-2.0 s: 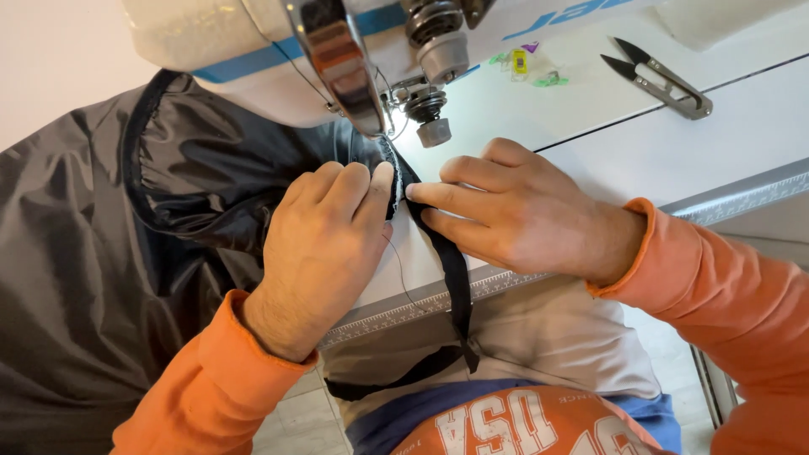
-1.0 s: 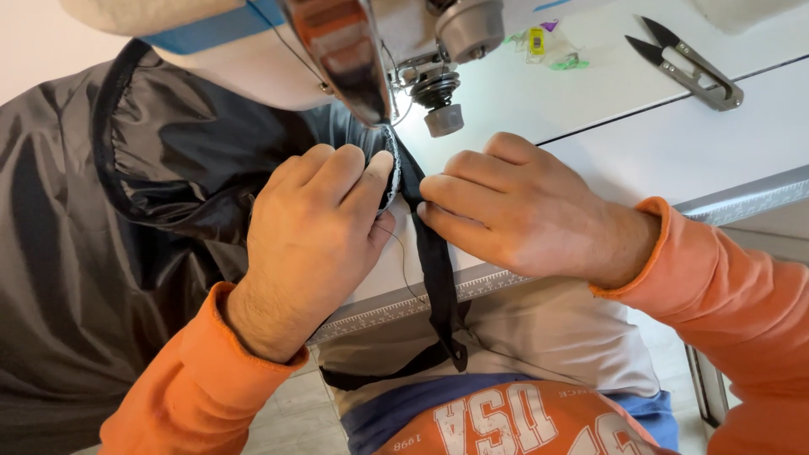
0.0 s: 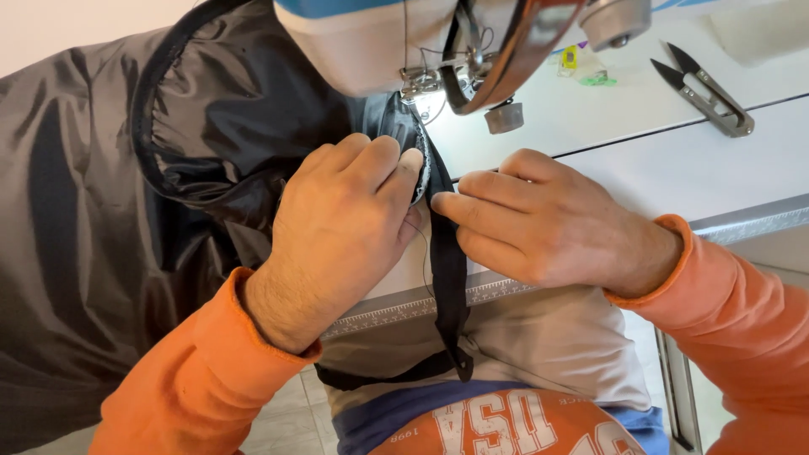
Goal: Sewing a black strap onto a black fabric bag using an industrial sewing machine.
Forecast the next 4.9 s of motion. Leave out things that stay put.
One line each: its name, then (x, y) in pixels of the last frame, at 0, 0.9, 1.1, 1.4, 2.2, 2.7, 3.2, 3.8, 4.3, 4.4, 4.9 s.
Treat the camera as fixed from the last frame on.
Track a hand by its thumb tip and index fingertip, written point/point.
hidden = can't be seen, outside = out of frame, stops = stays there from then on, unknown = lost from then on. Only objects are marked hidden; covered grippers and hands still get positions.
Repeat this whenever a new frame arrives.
black fabric bag: (152, 196) (150, 194) (153, 195) (149, 196) (154, 192) (150, 202) (148, 205) (143, 209) (185, 189) (182, 190) (184, 207)
black strap: (450, 301) (484, 305) (490, 306) (478, 301) (486, 299) (476, 296) (469, 301) (469, 301) (462, 293) (460, 291) (457, 289)
left hand: (412, 190)/(409, 156) (410, 187)/(407, 161) (412, 190)/(408, 157) (402, 184)/(404, 169) (395, 186)/(399, 222) (398, 196)/(403, 214) (408, 191)/(408, 184) (407, 195)/(406, 177) (398, 187)/(401, 172) (399, 182)/(399, 169) (389, 191)/(389, 184)
right hand: (456, 207)/(471, 226) (439, 211)/(473, 235) (449, 197)/(489, 223) (447, 204)/(447, 211) (465, 220)/(454, 213) (475, 177)/(425, 158) (472, 181)/(426, 169) (466, 177)/(427, 164) (462, 166)/(423, 152) (467, 163)/(420, 146) (455, 187)/(447, 194)

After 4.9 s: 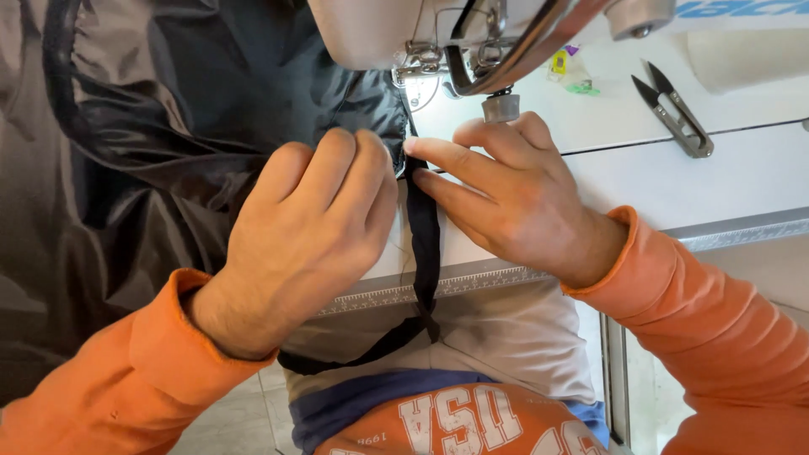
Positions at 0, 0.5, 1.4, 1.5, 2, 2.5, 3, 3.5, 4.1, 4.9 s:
black fabric bag: (133, 152) (135, 137) (135, 124) (135, 125) (132, 131) (128, 134) (112, 138) (91, 157) (117, 211) (76, 111)
black strap: (426, 272) (436, 273) (430, 266) (432, 267) (422, 267) (417, 271) (417, 266) (416, 283) (418, 366) (435, 319)
left hand: (366, 163)/(367, 156) (363, 154)/(368, 182) (376, 159)/(367, 209) (379, 163)/(369, 203) (384, 171)/(373, 192) (369, 168)/(365, 199) (369, 151)/(369, 184) (347, 175)/(344, 178) (160, 252)/(56, 145) unknown
right hand: (434, 167)/(424, 174) (435, 199)/(432, 203) (465, 165)/(438, 160) (463, 153)/(432, 151) (445, 152)/(413, 146) (442, 160)/(406, 135) (460, 156)/(403, 112) (468, 148)/(436, 146) (421, 237)/(414, 246) (416, 233)/(411, 232)

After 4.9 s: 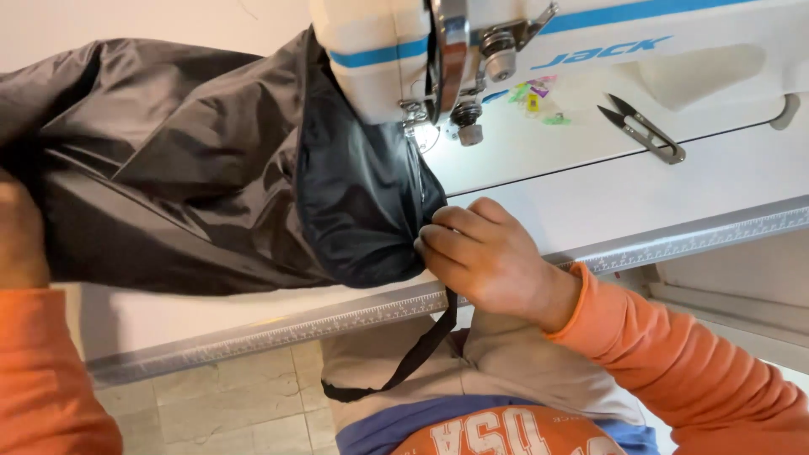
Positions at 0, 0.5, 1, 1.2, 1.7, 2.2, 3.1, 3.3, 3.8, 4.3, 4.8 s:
black fabric bag: (209, 171) (229, 151) (234, 149) (236, 150) (231, 147) (233, 147) (228, 152) (227, 154) (220, 151) (211, 150) (212, 159)
black strap: (449, 310) (451, 308) (429, 282) (432, 279) (448, 280) (445, 280) (440, 285) stops
right hand: (427, 241)/(425, 243) (430, 240)/(438, 254) (443, 206)/(431, 204) (456, 198)/(431, 190) (452, 206)/(431, 198) (446, 211)/(422, 199) (441, 221)/(419, 215) (444, 223)/(419, 214) (446, 228)/(419, 222) (448, 230)/(426, 225) (454, 180)/(416, 172)

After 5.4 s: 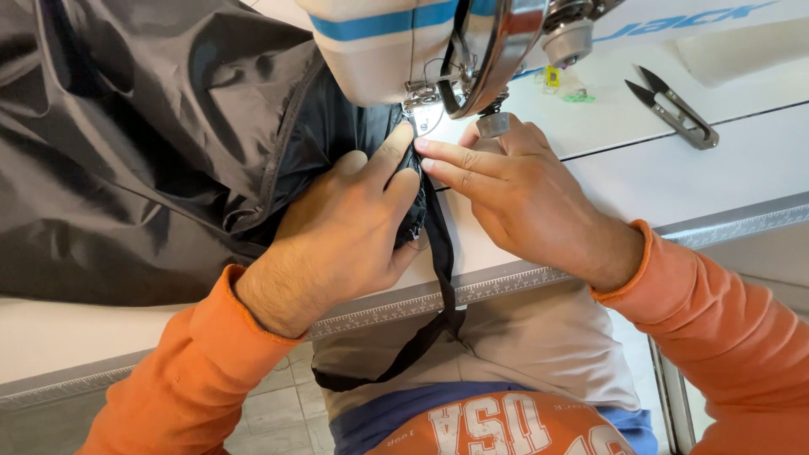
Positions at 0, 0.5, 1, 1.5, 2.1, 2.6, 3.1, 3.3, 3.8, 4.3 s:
black fabric bag: (187, 145) (184, 149) (184, 149) (168, 151) (184, 151) (195, 147) (208, 138) (209, 139) (198, 152) (205, 145)
black strap: (447, 291) (432, 294) (434, 295) (434, 292) (417, 281) (443, 267) (440, 271) (426, 265) (462, 249) (498, 248)
left hand: (413, 244)/(403, 182) (405, 242)/(392, 188) (406, 244)/(390, 195) (412, 243)/(389, 199) (399, 220)/(392, 185) (406, 215)/(386, 205) (409, 207)/(383, 205) (399, 203)/(376, 193) (391, 209)/(368, 199) (399, 204)/(376, 196)
right hand: (466, 174)/(424, 163) (461, 174)/(423, 164) (461, 179)/(422, 162) (458, 170)/(422, 155) (448, 181)/(429, 172) (445, 227)/(447, 222) (446, 255)/(431, 243) (434, 235)/(420, 234) (451, 214)/(465, 225) (479, 216)/(479, 223)

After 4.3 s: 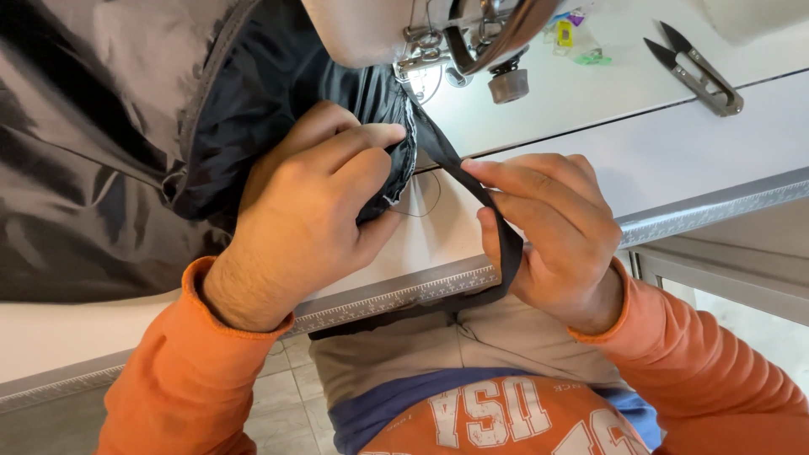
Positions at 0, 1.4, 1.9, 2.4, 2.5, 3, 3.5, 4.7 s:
black fabric bag: (158, 126) (122, 147) (133, 143) (149, 136) (152, 134) (147, 130) (150, 126) (151, 124)
black strap: (508, 238) (430, 258) (436, 259) (455, 255) (457, 252) (451, 249) (447, 250) (432, 253)
left hand: (394, 190)/(367, 182) (376, 185)/(361, 157) (381, 186)/(371, 163) (376, 180)/(373, 156) (374, 178)/(372, 157) (378, 185)/(370, 159) (377, 179)/(371, 159) (389, 177)/(361, 165)
right hand: (487, 203)/(485, 210) (444, 140)/(443, 171) (422, 168)/(432, 170) (440, 161)/(428, 157) (436, 158)/(437, 157) (444, 152)/(457, 172) (440, 156)/(452, 166) (443, 147)/(461, 180)

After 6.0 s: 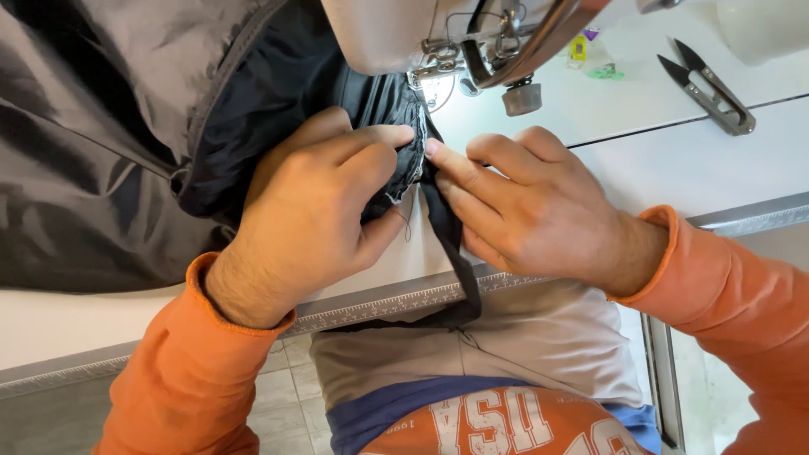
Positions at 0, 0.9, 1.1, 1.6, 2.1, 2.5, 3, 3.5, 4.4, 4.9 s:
black fabric bag: (162, 126) (169, 124) (167, 125) (163, 125) (155, 133) (183, 154) (192, 125) (163, 121) outside outside
black strap: (459, 260) (455, 266) (448, 269) (445, 269) (450, 269) (456, 264) (471, 260) (477, 283) (453, 287) (464, 278)
left hand: (397, 198)/(373, 181) (403, 203)/(395, 218) (398, 206)/(389, 233) (412, 201)/(389, 230) (409, 198)/(394, 208) (391, 182)/(393, 205) (415, 179)/(407, 186) (401, 246)/(402, 239) (383, 217)/(380, 225) (417, 272)/(421, 264)
right hand: (460, 205)/(468, 190) (486, 163)/(452, 150) (466, 158)/(439, 146) (480, 163)/(433, 152) (474, 165)/(430, 139) (481, 163)/(428, 126) (457, 220)/(447, 222) (469, 245)/(450, 235) (446, 218)/(429, 222) (466, 225)/(452, 223)

